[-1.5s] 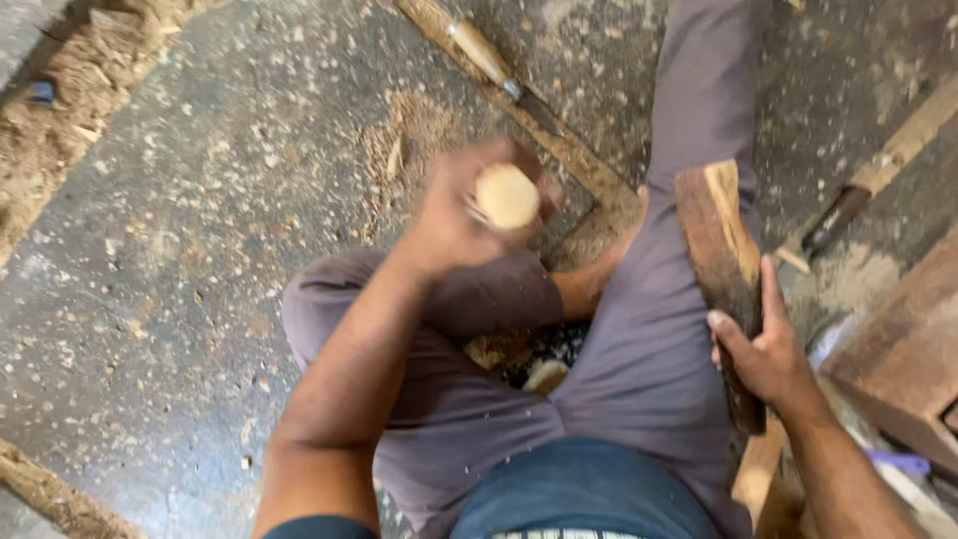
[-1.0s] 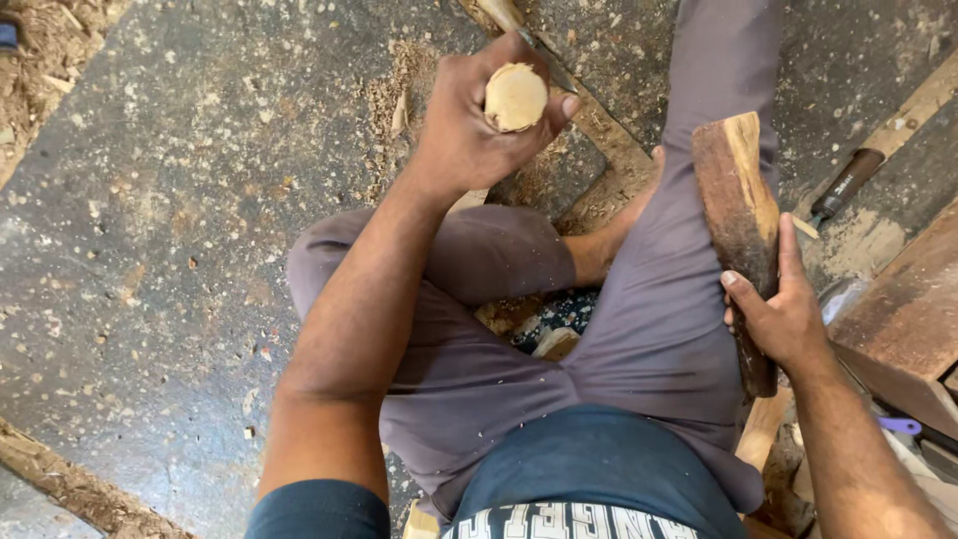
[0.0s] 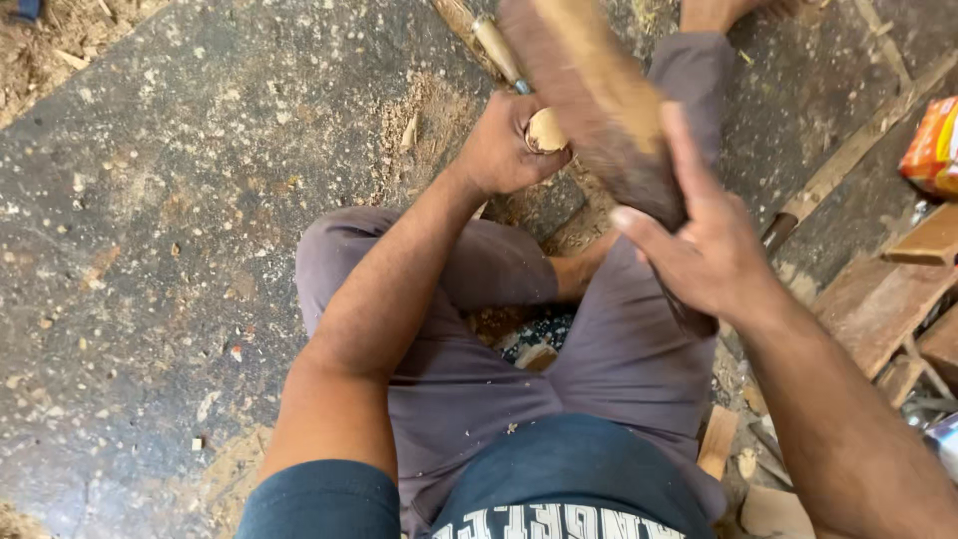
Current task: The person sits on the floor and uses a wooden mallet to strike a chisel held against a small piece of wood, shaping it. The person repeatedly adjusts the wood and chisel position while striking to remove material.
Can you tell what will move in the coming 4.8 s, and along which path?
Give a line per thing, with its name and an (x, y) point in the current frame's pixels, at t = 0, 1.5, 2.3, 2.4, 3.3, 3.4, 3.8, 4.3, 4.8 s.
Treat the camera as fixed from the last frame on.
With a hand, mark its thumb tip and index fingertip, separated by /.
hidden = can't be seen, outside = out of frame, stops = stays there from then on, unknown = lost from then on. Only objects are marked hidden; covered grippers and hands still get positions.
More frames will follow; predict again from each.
wooden mallet: (617, 142) (707, 281) (692, 283) (696, 281) (630, 190) (593, 173) (608, 197) (680, 310) (664, 317)
wide chisel with blue neck: (543, 132) (592, 86) (503, 131) (509, 125) (553, 130) (553, 129) (551, 125) (558, 77) (388, 90)
left hand: (570, 146)/(572, 123) (602, 113)/(590, 84) (504, 139)/(485, 143) (514, 133)/(493, 136) (567, 150)/(556, 97) (562, 152)/(547, 100) (566, 148)/(558, 124) (533, 108)/(509, 57) (388, 88)/(394, 39)
right hand: (638, 218)/(701, 112) (690, 324)/(753, 280) (681, 325)/(724, 274) (682, 322)/(728, 270) (599, 277)/(644, 182) (605, 263)/(659, 166) (626, 281)/(674, 197) (670, 349)/(718, 305) (657, 358)/(700, 318)

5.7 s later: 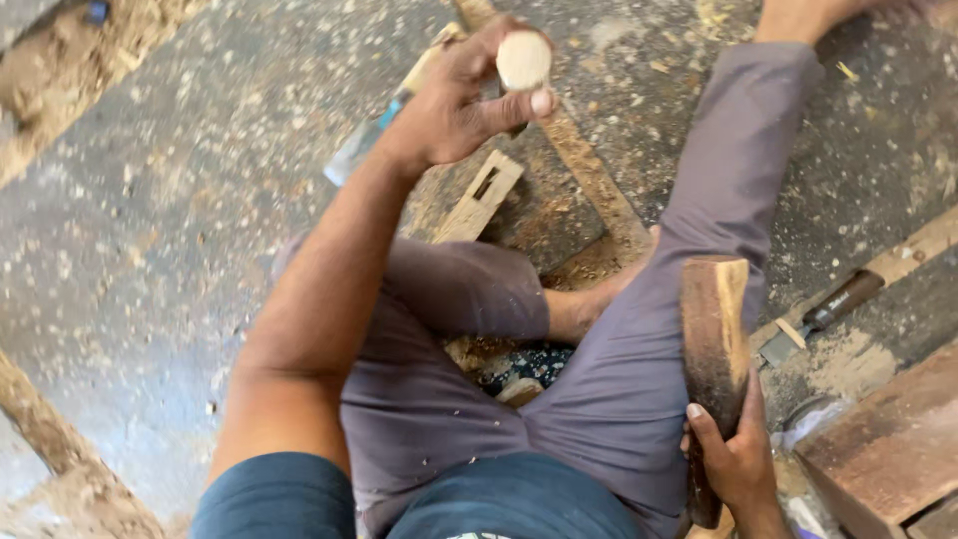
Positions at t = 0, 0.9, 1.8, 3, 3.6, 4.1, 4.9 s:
wooden mallet: (716, 367) (799, 354) (788, 296) (630, 237) (785, 300) (744, 333) (730, 330)
narrow chisel with metal-ringed handle: (521, 72) (596, 164) (594, 145) hidden (598, 43) (573, 50) (484, 109)
left hand: (548, 112)/(541, 61) (611, 174)/(633, 121) (604, 175)/(628, 132) (612, 168)/(622, 114) (606, 70)/(599, 53) (593, 80)/(589, 70) (518, 108)/(509, 106)
right hand: (693, 407)/(749, 361) (739, 412)/(835, 366) (724, 332)/(817, 278) (614, 328)/(650, 288) (736, 372)/(749, 366) (714, 388)/(724, 393) (701, 373)/(704, 375)

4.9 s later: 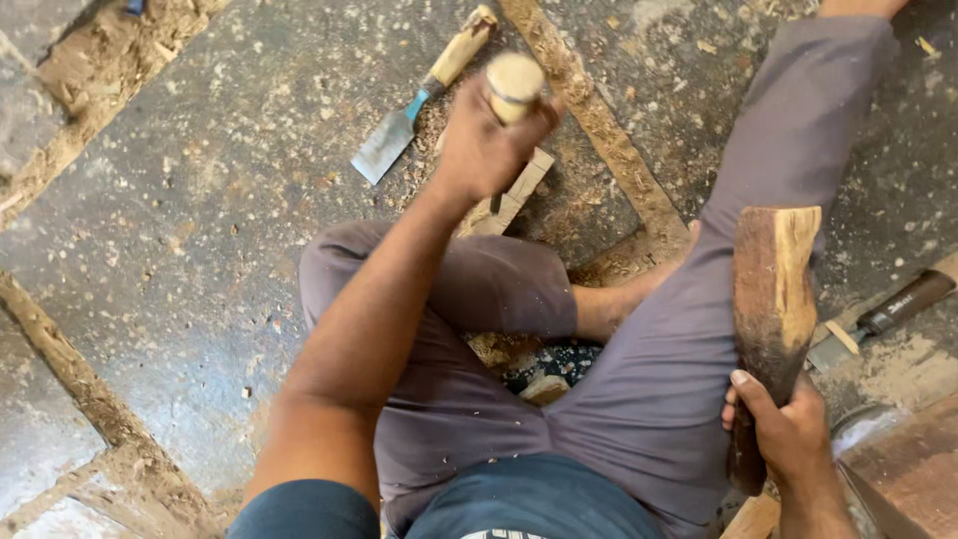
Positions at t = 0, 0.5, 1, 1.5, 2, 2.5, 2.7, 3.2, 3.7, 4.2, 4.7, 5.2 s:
wooden mallet: (772, 329) (795, 337) (931, 370) (687, 199) (735, 232) (947, 413) (754, 165) (887, 221) (801, 141) (948, 340) (836, 185) (700, 156)
narrow chisel with metal-ringed handle: (510, 97) (484, 97) (593, 190) (590, 164) (571, 132) (648, 131) (650, 115) (660, 84) (641, 86) (632, 123) (604, 82) (607, 94)
left hand: (547, 94)/(537, 92) (546, 98)/(523, 106) (600, 210)/(608, 179) (596, 187)/(608, 157) (592, 175)/(599, 136) (631, 163)/(659, 124) (633, 150)/(651, 110) (663, 93)/(664, 76) (637, 116)/(631, 97) (639, 136)/(649, 102) (623, 98)/(617, 86) (629, 114)/(628, 92)
right hand: (738, 375)/(741, 376) (759, 385)/(761, 390) (838, 404)/(855, 375) (648, 295)/(665, 285) (696, 307)/(700, 305) outside (703, 246)/(711, 229) (811, 294)/(816, 276) (725, 204)/(733, 199) (817, 252)/(809, 250) (792, 249)/(802, 210) (704, 238)/(703, 233)

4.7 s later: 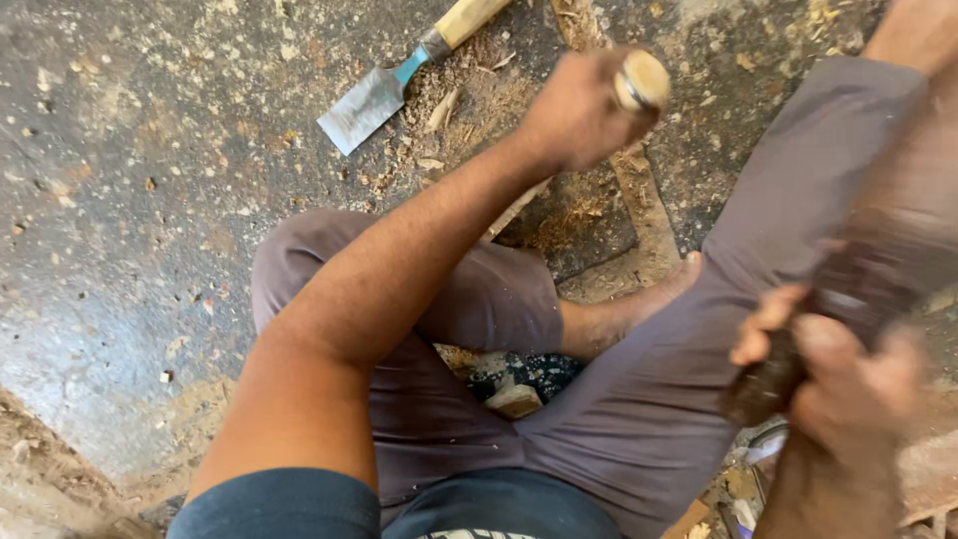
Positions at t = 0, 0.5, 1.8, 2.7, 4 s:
wooden mallet: (868, 269) (721, 192) (746, 258) (608, 278) (595, 311)
narrow chisel with metal-ringed handle: (636, 84) (634, 97) (523, 132) (566, 175) (579, 92)
left hand: (654, 108)/(648, 91) (655, 126)/(656, 99) (582, 161)/(551, 160) (575, 215)/(589, 179) (625, 129)/(600, 116)
right hand: (813, 326)/(821, 281) (709, 280)/(703, 269) (683, 346)/(680, 331) (625, 376)/(662, 338) (579, 364)/(622, 333)

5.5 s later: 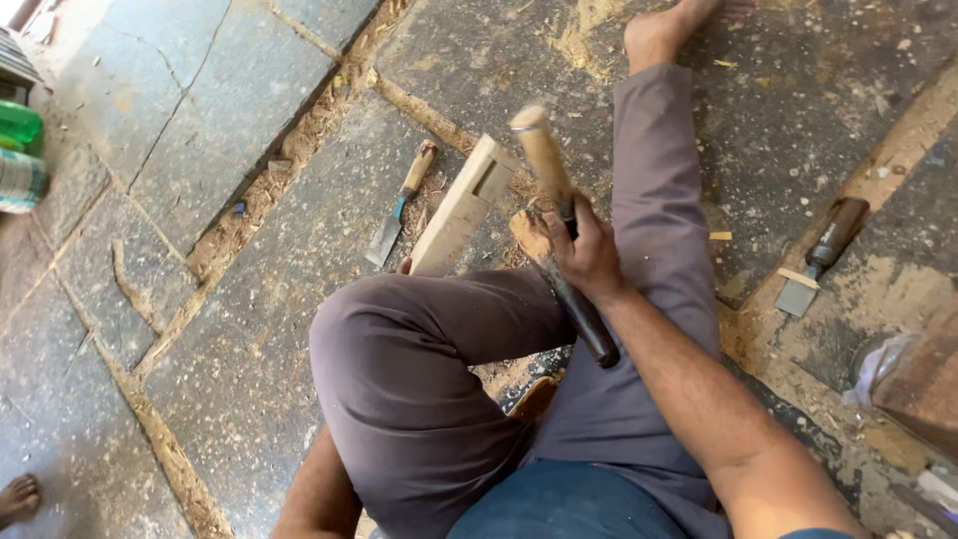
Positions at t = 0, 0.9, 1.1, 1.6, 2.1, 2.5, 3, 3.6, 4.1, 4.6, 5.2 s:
wooden mallet: (560, 284) (564, 285) (563, 289) (537, 290) (590, 307) (635, 223) (526, 220) (654, 208) (697, 176) (696, 162) (695, 145)
narrow chisel with metal-ringed handle: (549, 172) (582, 185) (572, 190) (521, 186) (481, 157) (523, 176) (532, 181) (543, 188) (538, 196) (499, 163) (498, 160)
pale wood piece with a slot: (457, 213) (463, 249) (479, 247) (435, 241) stops
left hand: (395, 345)/(390, 340) (399, 339)/(397, 336) (393, 321)/(391, 319) (498, 213)/(488, 164) (503, 165)/(499, 159) (531, 204)/(530, 172) (541, 217)/(546, 186) (543, 216)/(553, 183) (536, 214)/(545, 183) (511, 186)/(513, 162) (513, 178)/(510, 149)
right hand: (552, 218)/(557, 200) (573, 230)/(585, 226) (568, 234)/(578, 225) (532, 235)/(532, 226) (578, 331)/(613, 268) (639, 277)/(652, 243) (549, 274)/(550, 208) (596, 259)/(610, 245) (668, 285)/(681, 242) outside (678, 261)/(697, 251)

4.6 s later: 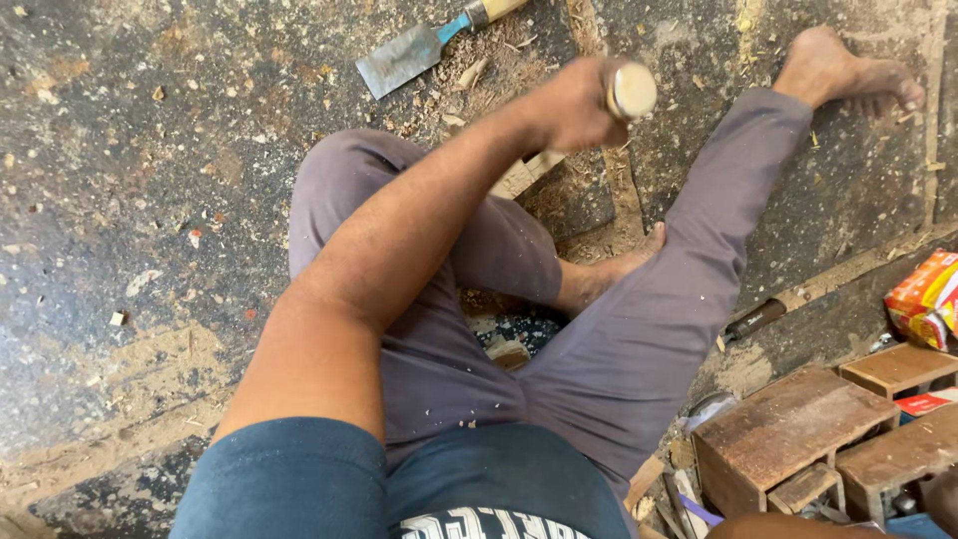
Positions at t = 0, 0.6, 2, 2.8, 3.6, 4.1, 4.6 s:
wooden mallet: (841, 285) (858, 273) (662, 193) (584, 275) (581, 292) (604, 284) (649, 164)
narrow chisel with metal-ringed handle: (627, 93) (626, 86) (609, 138) hidden (629, 59) (633, 160) (609, 149)
left hand: (620, 132)/(643, 106) (629, 124)/(648, 85) (607, 167)/(646, 115) (533, 185)/(535, 172) (666, 86)/(652, 57) (637, 185)/(662, 129) (620, 177)/(632, 147)
right hand: (940, 93)/(892, 96) (753, 349)/(763, 343) (628, 290)/(644, 280) (571, 305)/(559, 299) (560, 330)/(554, 328) (586, 329)/(575, 314) (647, 285)/(655, 287)

